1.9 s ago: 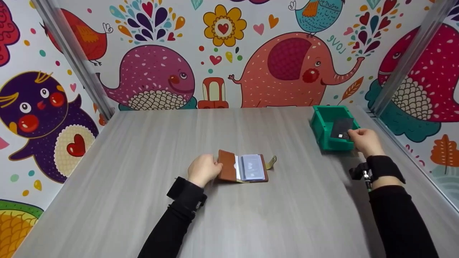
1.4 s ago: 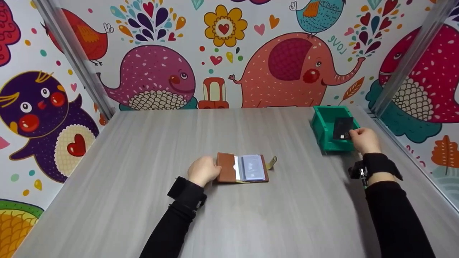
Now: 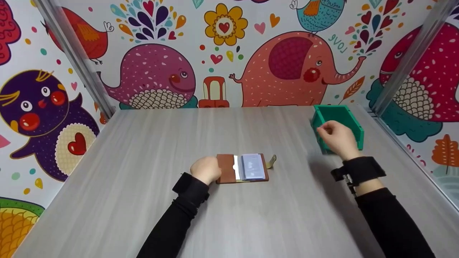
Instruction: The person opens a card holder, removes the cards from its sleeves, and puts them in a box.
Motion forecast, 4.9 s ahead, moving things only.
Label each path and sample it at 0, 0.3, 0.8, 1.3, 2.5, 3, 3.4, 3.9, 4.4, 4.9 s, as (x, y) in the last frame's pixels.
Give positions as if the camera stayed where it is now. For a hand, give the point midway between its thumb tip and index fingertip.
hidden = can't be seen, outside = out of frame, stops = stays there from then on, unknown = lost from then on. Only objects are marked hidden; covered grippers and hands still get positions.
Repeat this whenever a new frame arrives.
right hand: (319, 133) (296, 143) (266, 163) (261, 162) (257, 159) (250, 164) (243, 164) (239, 165) (237, 168) (237, 168)

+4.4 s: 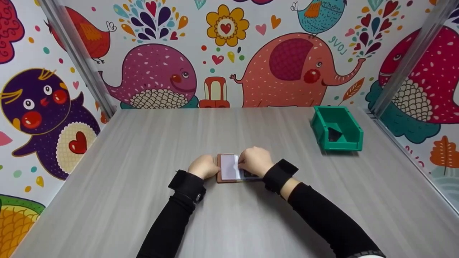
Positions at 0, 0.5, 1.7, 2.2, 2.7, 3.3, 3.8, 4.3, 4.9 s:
left hand: (215, 173) (214, 168) (219, 169) (219, 169) (219, 169) (219, 170) (219, 170) (230, 167) (237, 171)
right hand: (238, 168) (237, 168) (238, 169) (250, 159) (258, 161) stops

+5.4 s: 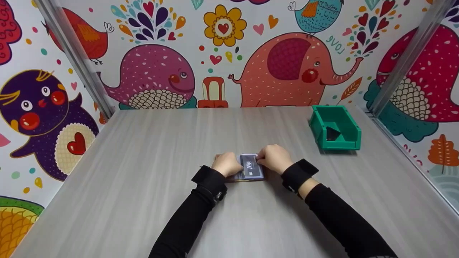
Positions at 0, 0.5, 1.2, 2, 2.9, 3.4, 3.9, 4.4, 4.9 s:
black VIP card: (250, 166) (250, 166) (250, 166) (248, 166) (244, 166) (241, 166) (238, 165) (235, 165) (234, 162)
left hand: (238, 171) (239, 169) (238, 170) (238, 170) (235, 170) (231, 170) (227, 169) (225, 169) (224, 168)

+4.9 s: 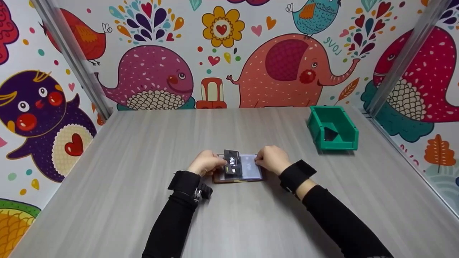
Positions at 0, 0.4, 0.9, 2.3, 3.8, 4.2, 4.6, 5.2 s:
black VIP card: (233, 162) (234, 157) (239, 154) (252, 154) (263, 150) (278, 143) (290, 139) (309, 132)
left hand: (222, 168) (222, 165) (226, 162) (243, 164) (229, 163) (218, 167) (216, 171) (215, 172)
right hand: (256, 165) (256, 164) (260, 155) (262, 162) (271, 156) (285, 151) (298, 146) (318, 140)

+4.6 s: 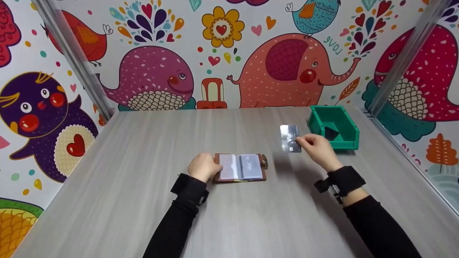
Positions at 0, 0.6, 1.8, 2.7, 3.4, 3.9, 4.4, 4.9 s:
black VIP card: (290, 138) (309, 132) (338, 127) (340, 123) (329, 132) stops
right hand: (298, 146) (318, 139) (346, 134) (347, 130) (346, 129) (334, 126) (312, 128) (293, 137)

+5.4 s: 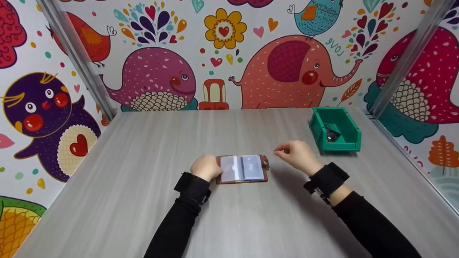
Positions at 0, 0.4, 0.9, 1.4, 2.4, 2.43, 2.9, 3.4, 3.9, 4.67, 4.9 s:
right hand: (275, 156) (267, 168) (260, 167) (258, 162) (256, 162) (256, 162) (251, 164) (242, 165) (239, 166) stops

